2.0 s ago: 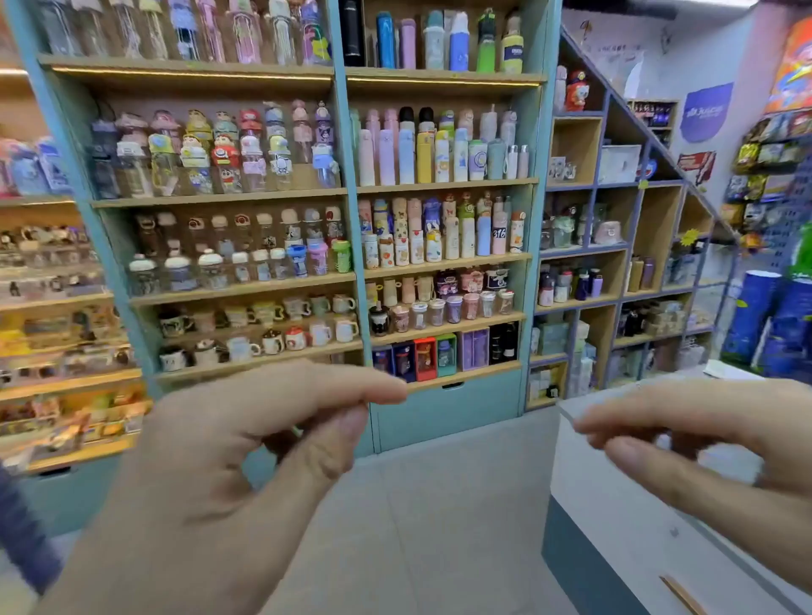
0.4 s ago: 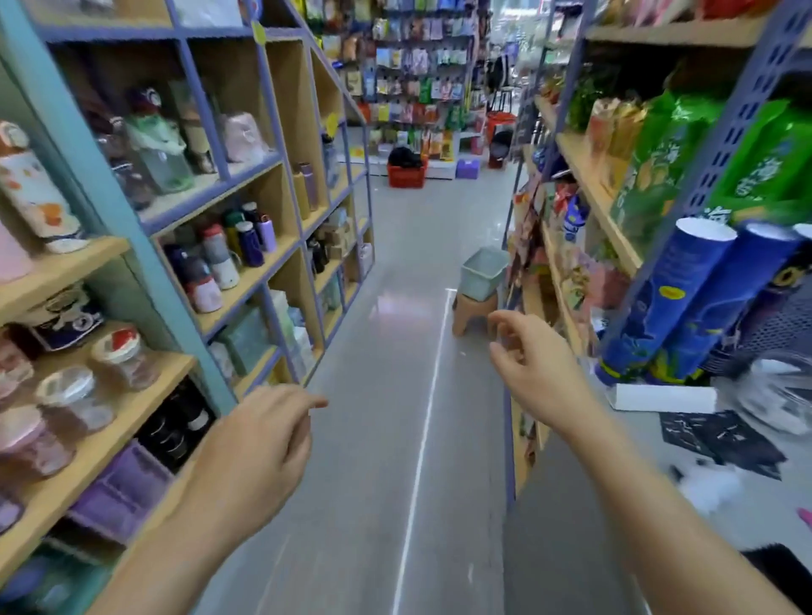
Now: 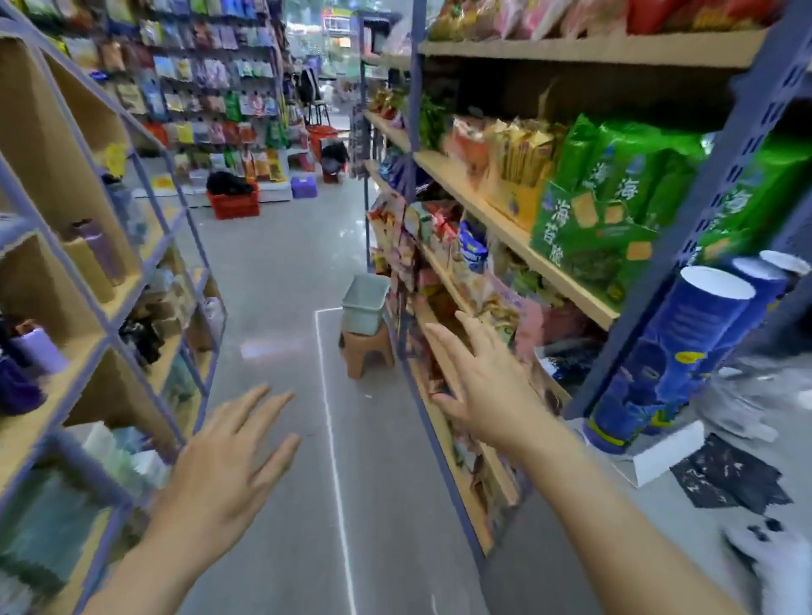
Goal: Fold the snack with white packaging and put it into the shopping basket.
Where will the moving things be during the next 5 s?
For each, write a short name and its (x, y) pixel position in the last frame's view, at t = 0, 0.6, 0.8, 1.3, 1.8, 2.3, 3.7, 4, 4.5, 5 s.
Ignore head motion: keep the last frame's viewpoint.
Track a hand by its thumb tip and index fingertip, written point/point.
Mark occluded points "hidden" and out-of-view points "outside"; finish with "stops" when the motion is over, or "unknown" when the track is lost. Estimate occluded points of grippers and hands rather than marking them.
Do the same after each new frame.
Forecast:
white snack packet with orange ends: hidden hidden hidden (474, 138) (474, 138) (469, 136) (476, 115) (482, 119) (477, 115) (438, 125)
left hand: (299, 435)/(287, 405) (333, 227)/(328, 242) (360, 196)/(367, 194) (417, 116)/(431, 106) (457, 117)/(475, 111) (456, 124)/(472, 122) (448, 112)/(471, 97) (466, 119)/(484, 104) (464, 120)/(475, 98) (421, 125)/(428, 109)
right hand: (431, 390)/(432, 319) (447, 118)/(449, 116) (435, 109)/(446, 96) (446, 141)/(462, 119) (458, 152)/(472, 130) (462, 124)/(482, 112) (473, 112)/(485, 103) (471, 108)/(483, 102) (461, 101)/(481, 93) (439, 112)/(449, 110)

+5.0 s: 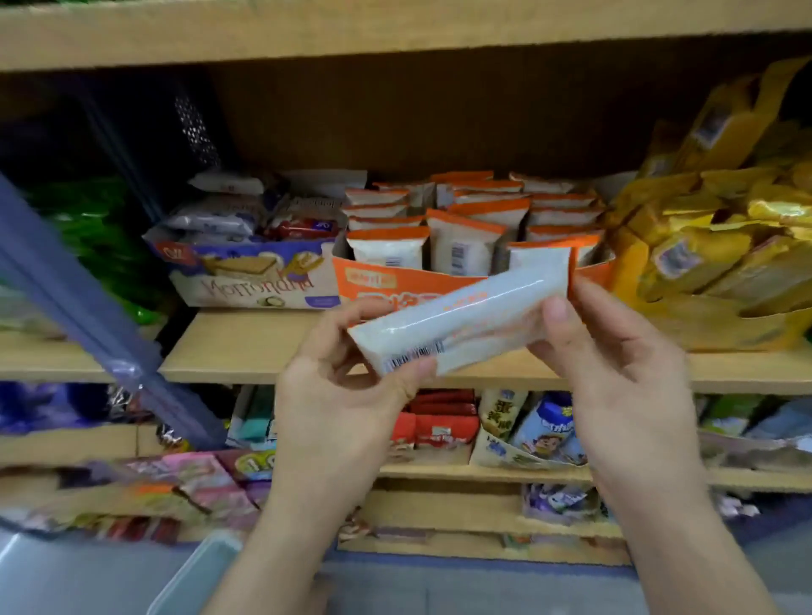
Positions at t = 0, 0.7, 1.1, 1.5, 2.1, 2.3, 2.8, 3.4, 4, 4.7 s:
white snack packet with orange ends: (463, 320) outside outside outside outside hidden hidden hidden hidden hidden
left hand: (443, 369)/(397, 303) outside outside outside outside unknown
right hand: (554, 299)/(539, 266) outside outside outside outside unknown

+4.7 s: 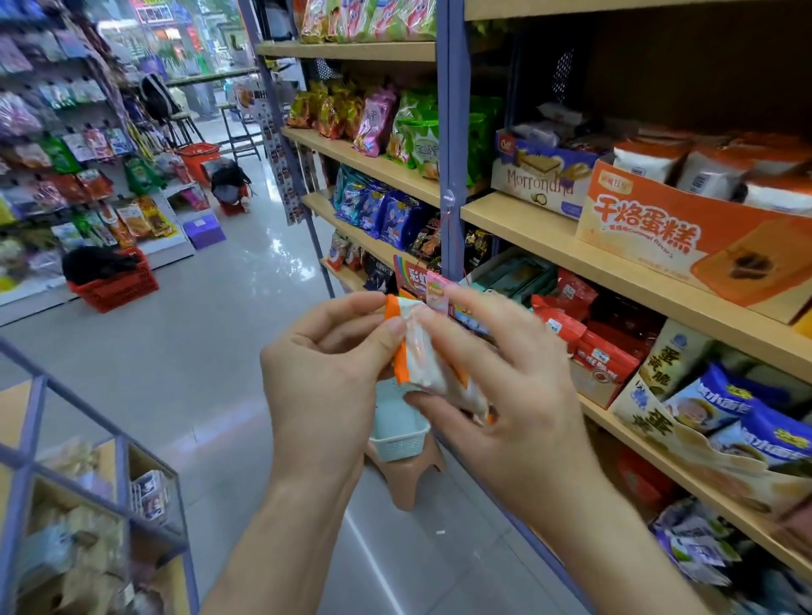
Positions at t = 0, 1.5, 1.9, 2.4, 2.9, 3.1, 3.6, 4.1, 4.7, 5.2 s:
white snack packet with orange ends: (434, 359) (441, 372) (436, 373) (461, 363) (452, 410) (465, 435) (500, 431) (489, 285) (446, 208) (494, 187)
left hand: (404, 318)/(391, 298) (412, 357)/(427, 329) (427, 345)/(440, 332) (486, 394)/(458, 311) (449, 345)/(438, 333) (435, 349)/(435, 344) (445, 331)/(460, 313) (460, 256)/(484, 229) (465, 168)/(460, 168) (499, 158)/(501, 152)
right hand: (416, 385)/(420, 314) (464, 323)/(459, 303) (444, 329)/(439, 324) (457, 319)/(450, 330) (446, 333)/(455, 333) (435, 345)/(450, 352) (491, 312)/(499, 295) (465, 300)/(484, 256) (434, 198)/(436, 169) (482, 195)/(497, 147)

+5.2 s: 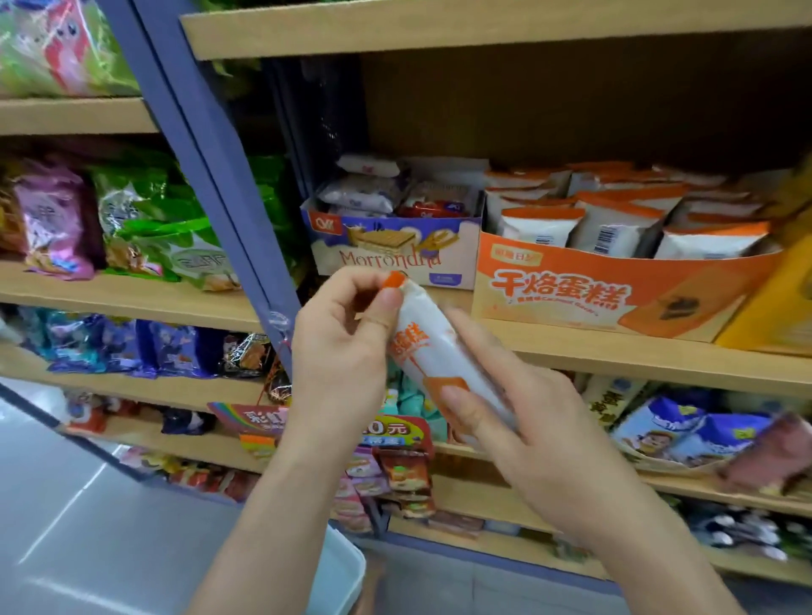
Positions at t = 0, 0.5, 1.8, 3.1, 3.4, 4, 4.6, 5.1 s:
white snack packet with orange ends: (441, 361) (503, 307) (658, 155) (515, 170) (518, 210) (522, 228) stops
white snack packet with orange ends: (613, 228) (613, 228) (613, 228) (613, 228) (613, 228) (605, 207) (601, 240) (394, 420)
left hand: (394, 288)/(409, 289) (407, 264)/(423, 259) (511, 216)/(515, 221) (505, 180)/(493, 81) (523, 205)/(510, 200) (532, 218)/(517, 229) (499, 244)/(521, 240) (387, 449)/(394, 395)
right hand: (443, 393)/(438, 309) (576, 320)/(574, 295) (678, 155)/(707, 91) (606, 201)/(581, 188) (585, 228)/(575, 205) (595, 177)/(600, 140) (696, 183)/(716, 140) (409, 330)/(415, 333)

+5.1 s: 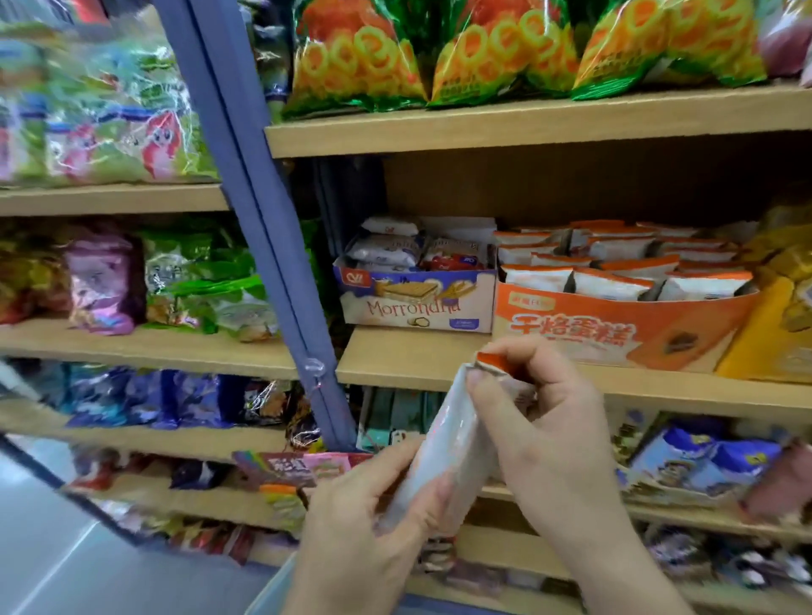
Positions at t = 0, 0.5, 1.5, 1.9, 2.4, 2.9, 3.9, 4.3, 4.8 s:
white snack packet with orange ends: (450, 450) (352, 509) (263, 575) (275, 577) (291, 600) (314, 592) (272, 531) (309, 482) (325, 433)
left hand: (454, 473)/(453, 426) (327, 528)/(340, 482) (239, 494)/(259, 499) (251, 488)/(264, 498) (261, 499)/(259, 518) (270, 509)/(281, 500) (235, 445)/(238, 488) (265, 504)/(270, 467) (285, 531)/(289, 514)
right hand: (462, 371)/(469, 373) (357, 418)/(372, 445) (264, 502)/(257, 484) (280, 492)/(273, 492) (285, 509)/(287, 495) (295, 498)/(290, 490) (230, 605)/(243, 476) (336, 486)/(278, 448) (280, 489)/(340, 376)

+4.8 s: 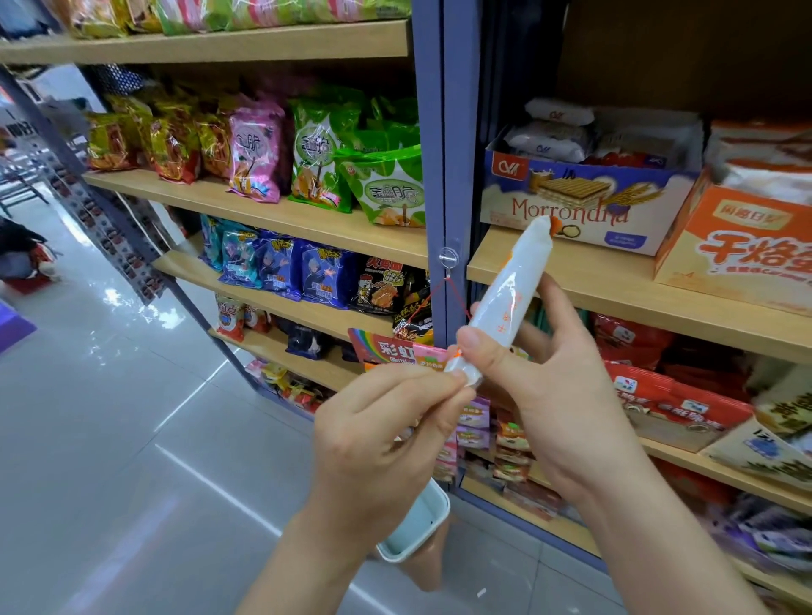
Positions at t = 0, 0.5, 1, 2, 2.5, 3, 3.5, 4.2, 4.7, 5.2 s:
white snack packet with orange ends: (504, 299) (483, 335) (468, 357) (477, 342) (495, 431) (469, 384) (477, 391) (449, 386) (478, 380) (522, 357)
left hand: (456, 379)/(460, 366) (478, 419)/(456, 367) (457, 303)/(451, 286) (449, 326)/(461, 341) (454, 327)/(450, 325) (458, 316)/(452, 282) (462, 318)/(463, 313) (490, 337)/(473, 322) (462, 312)/(466, 308) (510, 344)/(508, 301)
right hand: (457, 340)/(517, 249) (466, 351)/(465, 292) (429, 367)/(455, 311) (429, 371)/(501, 258) (471, 331)/(460, 255) (486, 319)/(458, 321) (486, 310)/(464, 322) (452, 345)/(465, 348) (490, 323)/(502, 315) (563, 309)/(568, 302)

